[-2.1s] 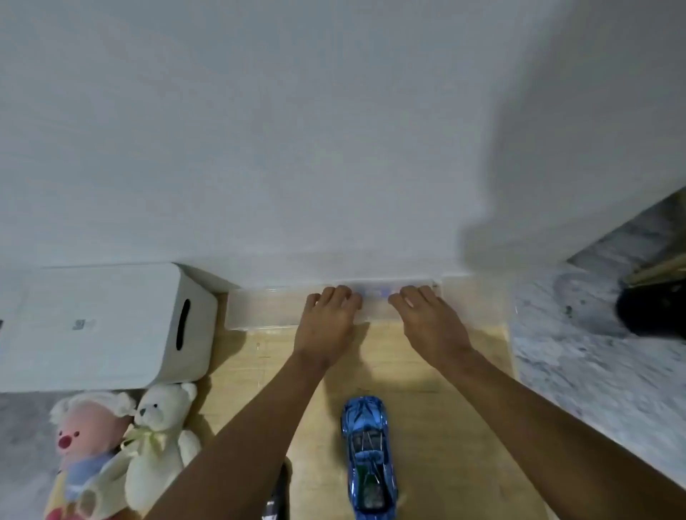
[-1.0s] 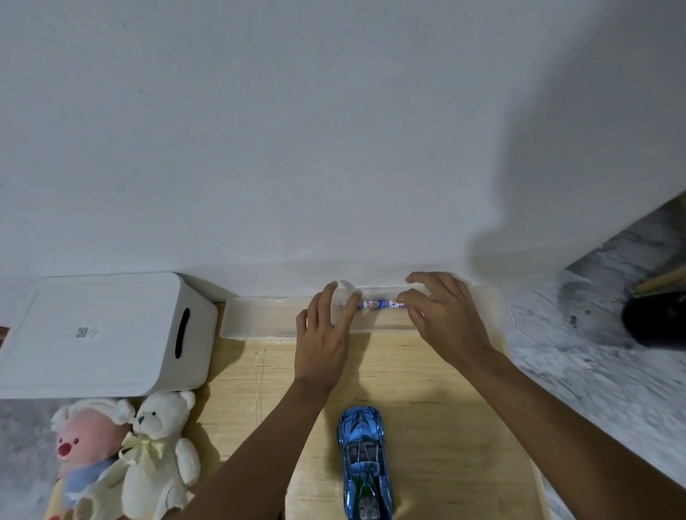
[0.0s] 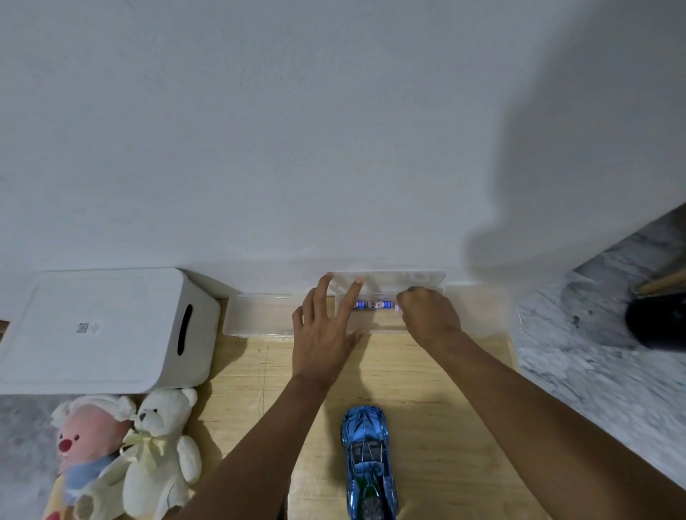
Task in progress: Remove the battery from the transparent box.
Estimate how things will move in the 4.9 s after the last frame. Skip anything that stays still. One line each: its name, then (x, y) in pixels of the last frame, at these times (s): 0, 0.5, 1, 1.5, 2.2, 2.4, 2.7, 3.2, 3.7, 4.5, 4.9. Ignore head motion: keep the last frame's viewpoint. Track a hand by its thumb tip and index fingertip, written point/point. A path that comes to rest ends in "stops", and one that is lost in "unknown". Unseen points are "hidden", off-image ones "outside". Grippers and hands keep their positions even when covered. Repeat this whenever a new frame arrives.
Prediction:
blue and white battery: (362, 305) (362, 305) (362, 305) (362, 305) (362, 305) (360, 308) (366, 306) (382, 359) (372, 345) stops
blue and white battery: (382, 305) (382, 305) (380, 312) (381, 303) hidden hidden hidden hidden hidden hidden (383, 338)
right hand: (421, 312)/(409, 309) (380, 317)/(390, 308) (383, 312)/(386, 305) (381, 307)/(384, 305) (371, 309)/(360, 302) (368, 313)/(364, 308) (379, 309)/(376, 304) (392, 356)/(390, 347) (384, 350)/(386, 347) (412, 369)/(407, 361) (412, 373)/(375, 345)

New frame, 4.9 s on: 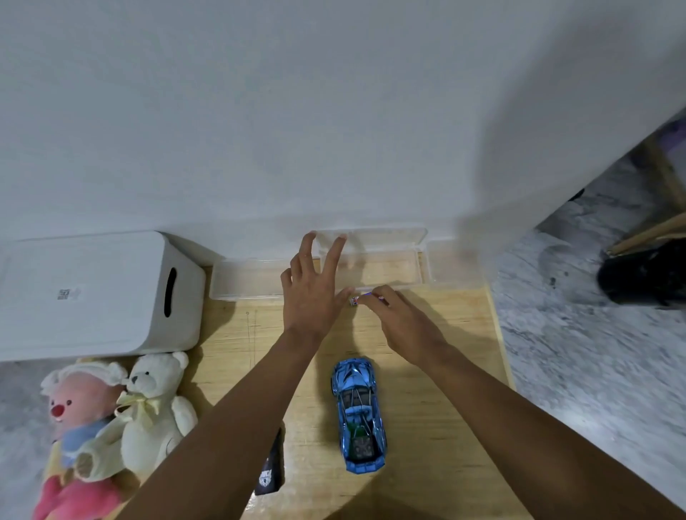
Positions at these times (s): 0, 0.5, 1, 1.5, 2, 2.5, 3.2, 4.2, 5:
blue and white battery: (369, 294) (384, 299) stops
left hand: (353, 285)/(335, 236) (349, 302)/(335, 265) (347, 324)/(336, 289) (238, 314)/(238, 273) (228, 297)/(231, 266) (221, 314)/(232, 296) (241, 316)/(235, 295) (250, 290)/(231, 244) (257, 288)/(231, 244)
right hand: (398, 326)/(362, 301) (407, 279)/(404, 253) (404, 300)/(399, 282) (306, 298)/(294, 273) (315, 305)/(321, 272) (317, 303)/(301, 283) (310, 305)/(296, 295) (289, 296)/(284, 245) (285, 278)/(280, 275)

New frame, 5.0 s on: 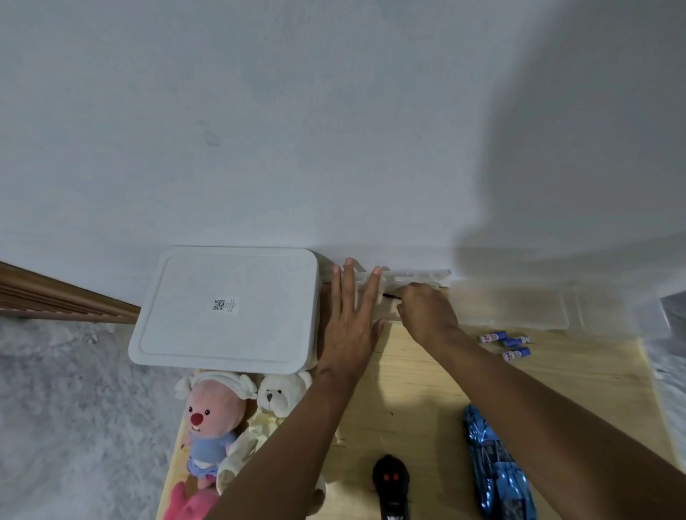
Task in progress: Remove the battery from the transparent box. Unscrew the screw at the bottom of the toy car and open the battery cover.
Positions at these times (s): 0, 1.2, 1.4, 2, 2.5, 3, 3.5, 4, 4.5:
blue toy car: (499, 470) (499, 470) (499, 470) (499, 470) (497, 470) (538, 440) (561, 433) (578, 428) (570, 424)
small black screwdriver: (391, 296) hidden hidden hidden (570, 498) (644, 479) (661, 467) (683, 450) (657, 407)
black battery cover: hidden hidden hidden hidden hidden hidden (589, 451) (591, 436) (582, 434)
left hand: (389, 315)/(370, 268) (393, 328)/(370, 280) (387, 345)/(370, 297) (415, 385)/(407, 345) (491, 485)/(492, 438) (537, 437)/(542, 411) (568, 434)/(555, 397) (582, 455)/(586, 402) (599, 473)/(566, 406)
right hand: (409, 306)/(401, 301) (426, 301)/(428, 280) (424, 319)/(423, 298) (500, 423)/(494, 397) (523, 482)/(519, 453) (568, 462)/(574, 424) (590, 446)/(583, 408) (601, 441)/(607, 405) (665, 402)/(630, 394)

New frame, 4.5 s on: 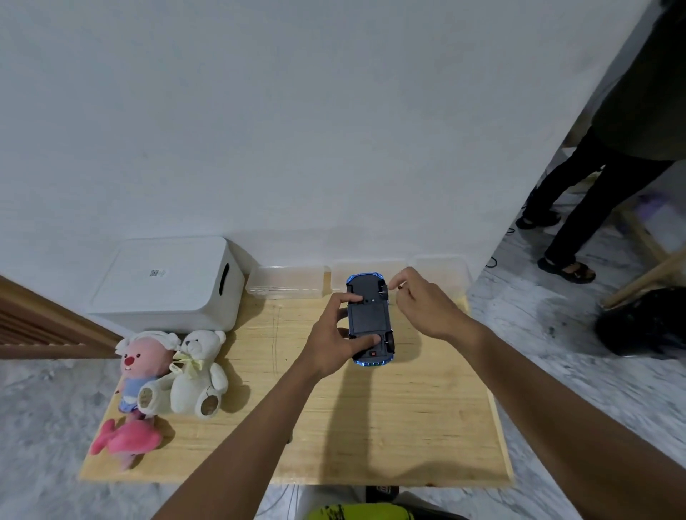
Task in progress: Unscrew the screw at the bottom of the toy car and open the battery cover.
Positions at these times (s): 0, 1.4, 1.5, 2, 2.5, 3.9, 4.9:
blue toy car: (370, 318) (362, 328) (361, 328) (361, 329) (359, 332) (348, 340) (339, 350)
small black screwdriver: (394, 287) (367, 295) (363, 296) (362, 294) (362, 296) (387, 315) hidden
black battery cover: (369, 317) (361, 327) (361, 326) (360, 327) (358, 331) (346, 338) (336, 348)
left hand: (378, 339)/(360, 302) (371, 348)/(353, 313) (370, 348)/(351, 312) (368, 350)/(349, 314) (366, 352)/(348, 317) (355, 360)/(338, 325) (343, 370)/(331, 335)
right hand: (403, 287)/(391, 289) (369, 295)/(367, 290) (365, 295)/(368, 292) (369, 291)/(363, 283) (370, 292)/(363, 280) (386, 300)/(387, 291) (347, 347)/(344, 324)

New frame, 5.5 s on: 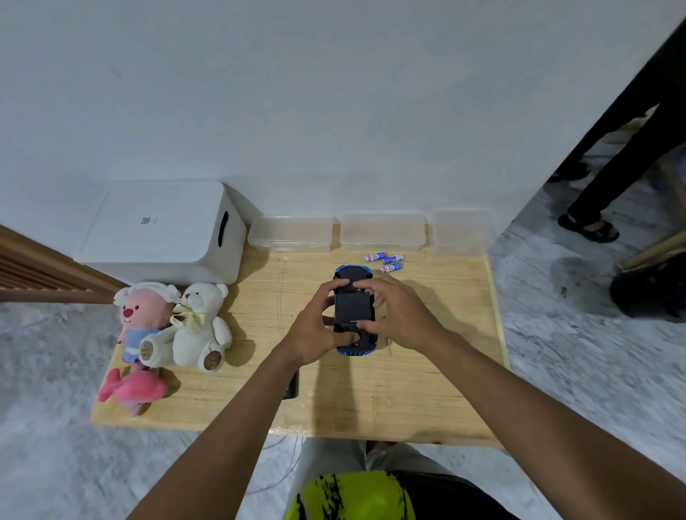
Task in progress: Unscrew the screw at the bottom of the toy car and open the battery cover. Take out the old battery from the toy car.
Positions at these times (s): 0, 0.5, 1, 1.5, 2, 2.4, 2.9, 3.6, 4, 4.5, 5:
blue toy car: (355, 310) (358, 311) (358, 314) (360, 321) (363, 312) (363, 300) (338, 301) (325, 295) (324, 284) (322, 283) (328, 289)
black battery cover: (354, 307) (357, 309) (363, 306) (423, 330) stops
blue and white battery: hidden hidden (352, 321) (360, 328) (363, 321) (365, 312) (341, 314) (358, 265) hidden hidden hidden
blue and white battery: hidden hidden hidden (359, 312) (363, 305) (364, 294) (343, 295) (325, 295) (333, 287) stops
blue and white battery: hidden hidden hidden (359, 320) (363, 312) (368, 303) (351, 303) (327, 304) stops
left hand: (358, 339)/(349, 285) (361, 341)/(353, 284) (361, 343)/(353, 286) (361, 349)/(346, 286) (364, 341)/(348, 279) (372, 333)/(345, 275) (359, 338)/(324, 277) (333, 327)/(304, 264) (337, 320)/(310, 257) stops
right hand: (358, 325)/(354, 284) (360, 324)/(354, 289) (366, 324)/(368, 294) (426, 347)/(425, 322) (426, 309)/(428, 298) (365, 300)/(379, 297) (336, 296)/(353, 291) (358, 262)/(359, 257) (320, 286)/(345, 281) (320, 290)/(337, 281) (319, 288)/(326, 286)

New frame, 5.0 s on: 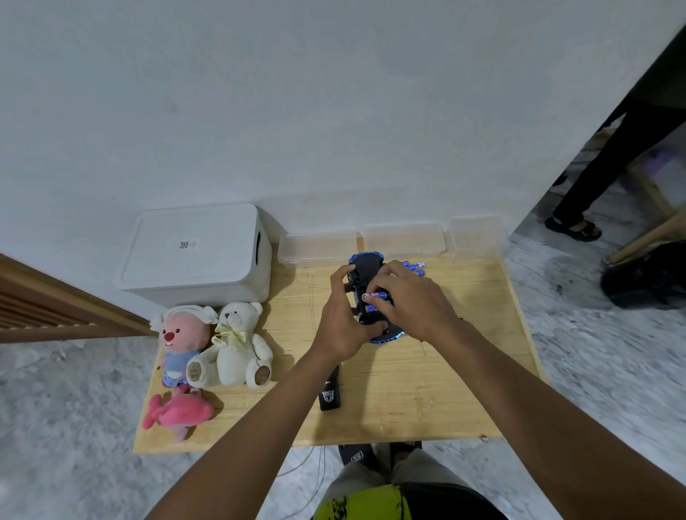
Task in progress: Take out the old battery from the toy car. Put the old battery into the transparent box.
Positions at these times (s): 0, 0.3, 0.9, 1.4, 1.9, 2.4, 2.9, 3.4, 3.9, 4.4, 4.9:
blue toy car: (372, 296) (373, 294) (370, 282) (366, 277) (366, 274) (368, 281) (375, 293) (364, 312) stops
blue and white battery: (375, 296) (397, 274) (398, 288) (395, 281) (398, 273) (403, 278) (407, 264) (398, 305) (389, 312) (482, 253) (512, 252)
blue and white battery: (373, 308) (376, 302) (381, 291) (380, 285) (384, 277) (373, 288) (388, 283) (402, 315) (393, 321) (486, 257) (512, 258)
left hand: (383, 327)/(356, 268) (383, 322)/(353, 265) (385, 316)/(355, 260) (383, 310)/(350, 254) (384, 303)/(348, 250) (378, 308)/(346, 256) (382, 322)/(356, 266) (365, 336)/(350, 285) (365, 338)/(351, 289) (432, 257)/(423, 228) (474, 260)/(468, 222)
right hand: (365, 296)/(370, 293) (399, 258)/(392, 261) (373, 287)/(395, 287) (360, 288)/(385, 292) (368, 281)/(386, 269) (372, 285)/(383, 285) (387, 257)/(396, 268) (378, 324)/(378, 279) (373, 323)/(371, 294) (461, 245)/(479, 269) (497, 258)/(512, 221)

